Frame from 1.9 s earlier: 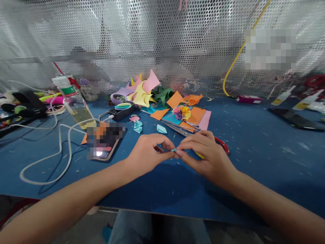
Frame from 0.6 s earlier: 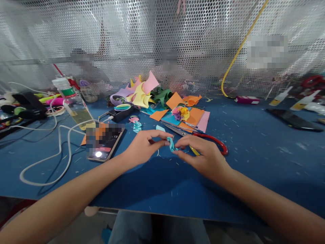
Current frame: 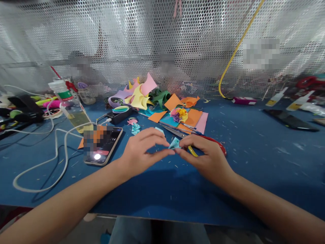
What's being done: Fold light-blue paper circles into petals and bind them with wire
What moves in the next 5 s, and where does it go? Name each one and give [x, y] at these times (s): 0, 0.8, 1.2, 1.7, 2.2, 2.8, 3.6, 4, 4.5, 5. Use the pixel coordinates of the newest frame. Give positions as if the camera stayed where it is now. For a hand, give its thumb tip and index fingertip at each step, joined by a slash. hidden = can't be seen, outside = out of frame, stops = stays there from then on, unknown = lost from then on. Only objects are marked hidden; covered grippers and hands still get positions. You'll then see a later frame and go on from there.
light-blue folded paper petal: [175, 144] [174, 148] [174, 148] [174, 152] [173, 152] [175, 156] [174, 150] [171, 152] [153, 126] hidden
left hand: [173, 152]/[169, 146] [173, 150]/[178, 150] [174, 154]/[173, 154] [172, 158]/[171, 160] [175, 160]/[170, 161] [174, 154]/[173, 153] [171, 149]/[176, 147] [173, 158]/[169, 155] [154, 130]/[150, 128] [158, 134]/[161, 130]
right hand: [176, 149]/[180, 150] [179, 149]/[177, 152] [178, 153]/[177, 153] [176, 157]/[177, 160] [175, 157]/[174, 158] [184, 157]/[180, 160] [177, 149]/[179, 153] [174, 156]/[174, 158] [178, 147]/[177, 149] [169, 150]/[165, 151]

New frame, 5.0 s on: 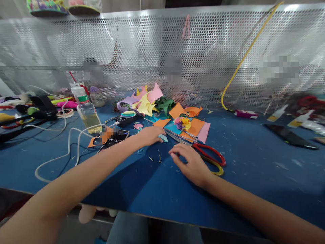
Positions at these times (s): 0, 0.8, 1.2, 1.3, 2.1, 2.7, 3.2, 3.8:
light-blue paper semicircle: [164, 138] [165, 151] [169, 152] [169, 155] [168, 163] [169, 159] [167, 167] [167, 169]
left hand: [163, 139]/[166, 136] [169, 144]/[172, 143] [170, 153]/[171, 147] [168, 151]/[169, 147] [166, 156]/[169, 149] [165, 163]/[165, 161] [165, 161]/[166, 163] [165, 162]/[165, 167]
right hand: [173, 155]/[169, 155] [174, 156]/[167, 154] [171, 151]/[171, 148] [170, 152]/[170, 149] [167, 160]/[174, 157] [172, 155]/[167, 156] [171, 162]/[167, 162] [171, 162]/[167, 164]

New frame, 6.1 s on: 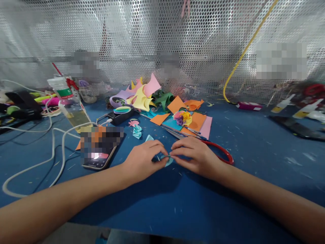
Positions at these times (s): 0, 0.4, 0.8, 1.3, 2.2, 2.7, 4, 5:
light-blue paper semicircle: [169, 161] [167, 157] [168, 156] [168, 154] [169, 159] stops
left hand: [167, 158]/[166, 157] [166, 155]/[168, 156] [168, 155]/[169, 157] [169, 157]/[171, 159] [169, 156]/[172, 152] [171, 159]/[172, 158] [172, 159]/[177, 156] [172, 159]/[174, 158]

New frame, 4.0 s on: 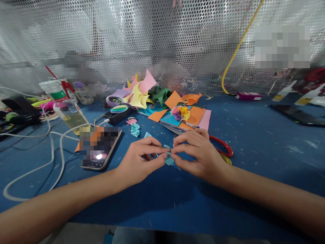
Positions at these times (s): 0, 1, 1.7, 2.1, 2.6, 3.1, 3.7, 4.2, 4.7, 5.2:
light-blue paper semicircle: [168, 157] [168, 156] [168, 159] [167, 159] [167, 157] [166, 155] [165, 170] [165, 176] stops
left hand: [168, 155]/[173, 152] [168, 156]/[171, 155] [166, 155]/[170, 150] [169, 160]/[160, 160] [163, 156]/[168, 156] [165, 157]/[161, 158] [166, 162]/[166, 158] [165, 170]/[164, 170] [163, 170]/[165, 172] [162, 170]/[164, 175]
right hand: [172, 153]/[173, 155] [173, 153]/[173, 155] [173, 155]/[171, 156] [171, 159]/[170, 161] [172, 153]/[172, 154] [171, 156]/[170, 157] [172, 155]/[172, 156] [172, 166]/[167, 167] [171, 167]/[166, 169] [173, 168]/[168, 170]

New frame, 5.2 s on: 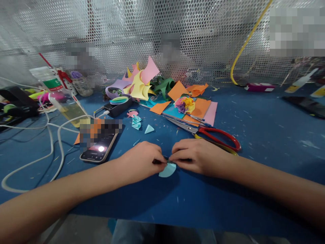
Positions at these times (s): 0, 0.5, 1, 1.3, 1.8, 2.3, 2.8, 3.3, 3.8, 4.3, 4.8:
light-blue paper semicircle: [168, 169] [168, 169] [168, 169] [170, 157] [172, 154] [171, 151] [172, 151] [172, 153] [171, 150] [171, 150] [172, 153]
left hand: [164, 164]/[166, 168] [162, 165]/[166, 169] [169, 158]/[168, 161] [169, 152]/[170, 156] [169, 150]/[170, 154] [169, 146]/[172, 143] [170, 147]/[173, 146] [170, 149]/[172, 149] [169, 146]/[172, 147] [170, 145]/[172, 145] [170, 152]/[171, 151]
right hand: [176, 162]/[171, 164] [179, 161]/[175, 165] [173, 157]/[173, 158] [172, 151]/[169, 148] [172, 148]/[170, 149] [172, 149]/[174, 153] [174, 149]/[174, 153] [174, 152]/[174, 155] [175, 147]/[175, 150] [176, 149]/[176, 152] [177, 152]/[178, 156]

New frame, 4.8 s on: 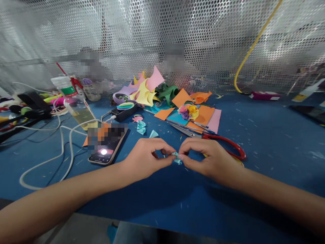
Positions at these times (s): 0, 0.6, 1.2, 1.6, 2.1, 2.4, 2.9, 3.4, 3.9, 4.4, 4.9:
light-blue paper semicircle: [177, 158] [177, 156] [176, 156] [174, 155] [177, 156] [177, 156] [173, 153] [172, 150] [176, 147] [179, 146] [178, 142]
left hand: [174, 157]/[176, 156] [173, 157]/[178, 156] [175, 158]/[174, 160] [174, 161]/[171, 162] [174, 155]/[176, 156] [173, 156]/[176, 159] [176, 162]/[171, 159] [175, 153]/[173, 157] [175, 150]/[177, 151] [179, 152]/[179, 152] [177, 156]/[171, 141]
right hand: [181, 157]/[182, 161] [179, 154]/[181, 158] [179, 158]/[178, 159] [178, 159]/[176, 163] [181, 153]/[180, 155] [180, 154]/[180, 157] [178, 156]/[178, 160] [177, 153]/[178, 152] [180, 148]/[179, 149] [183, 145]/[183, 148] [178, 143]/[180, 147]

